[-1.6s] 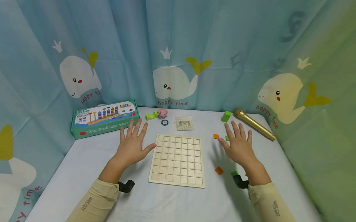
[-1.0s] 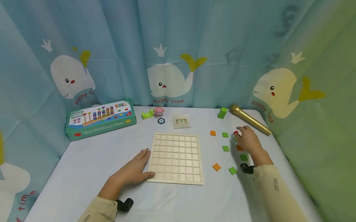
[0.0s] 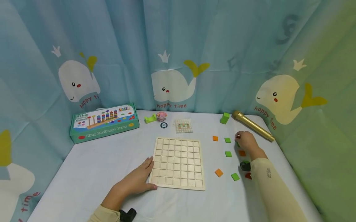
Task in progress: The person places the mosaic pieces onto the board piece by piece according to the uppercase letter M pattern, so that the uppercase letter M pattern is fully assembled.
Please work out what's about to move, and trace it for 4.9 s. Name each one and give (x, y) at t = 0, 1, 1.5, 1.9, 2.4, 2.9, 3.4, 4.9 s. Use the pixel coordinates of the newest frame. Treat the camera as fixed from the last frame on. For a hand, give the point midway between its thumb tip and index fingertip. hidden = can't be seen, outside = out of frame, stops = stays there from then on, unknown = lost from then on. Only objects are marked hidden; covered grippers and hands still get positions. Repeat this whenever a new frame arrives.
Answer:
red quarter-circle mosaic piece: (238, 136) (228, 137) (208, 137) (193, 140) (180, 145) (171, 148) (166, 151) (165, 152)
right hand: (243, 138) (237, 136) (216, 136) (201, 139) (188, 144) (180, 147) (175, 149) (176, 149)

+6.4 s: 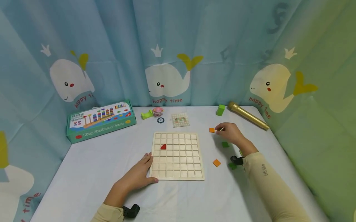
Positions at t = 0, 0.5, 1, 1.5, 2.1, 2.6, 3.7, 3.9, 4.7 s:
green square mosaic piece: hidden hidden hidden (236, 135) (236, 135) (235, 134) (211, 132) (208, 133) (196, 136)
right hand: (223, 131) (233, 132) (240, 133) (242, 135) (242, 135) (241, 133) (219, 131) (216, 132) (204, 133)

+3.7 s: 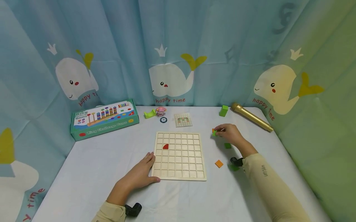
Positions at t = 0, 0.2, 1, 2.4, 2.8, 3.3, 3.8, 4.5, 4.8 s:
green square mosaic piece: (214, 133) (211, 134) (199, 136) (178, 142) (174, 144) (172, 146) stops
right hand: (222, 132) (219, 133) (207, 134) (186, 140) (181, 142) (178, 144) (178, 145) (200, 140) (209, 138)

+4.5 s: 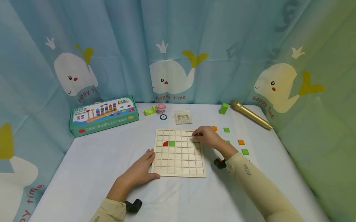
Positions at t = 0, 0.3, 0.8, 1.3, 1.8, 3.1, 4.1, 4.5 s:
orange square mosaic piece: (241, 142) (241, 142) (241, 142) (241, 142) (241, 142) (234, 140) (207, 134) (198, 136)
right hand: (200, 137) (209, 136) (225, 136) (240, 138) (246, 142) (242, 138) (215, 133) (207, 134)

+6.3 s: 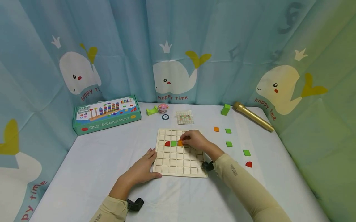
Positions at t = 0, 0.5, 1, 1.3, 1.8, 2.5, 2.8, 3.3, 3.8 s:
right hand: (187, 141) (186, 143) (195, 142) (204, 142) (219, 142) (240, 145) (245, 146) (251, 151) (253, 153)

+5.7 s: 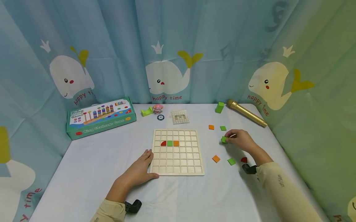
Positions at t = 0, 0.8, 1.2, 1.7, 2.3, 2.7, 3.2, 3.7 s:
green square mosaic piece: (224, 139) (210, 138) (203, 139) (194, 140) (186, 142) (182, 143) stops
right hand: (232, 139) (218, 138) (211, 138) (203, 139) (194, 141) (190, 141) stops

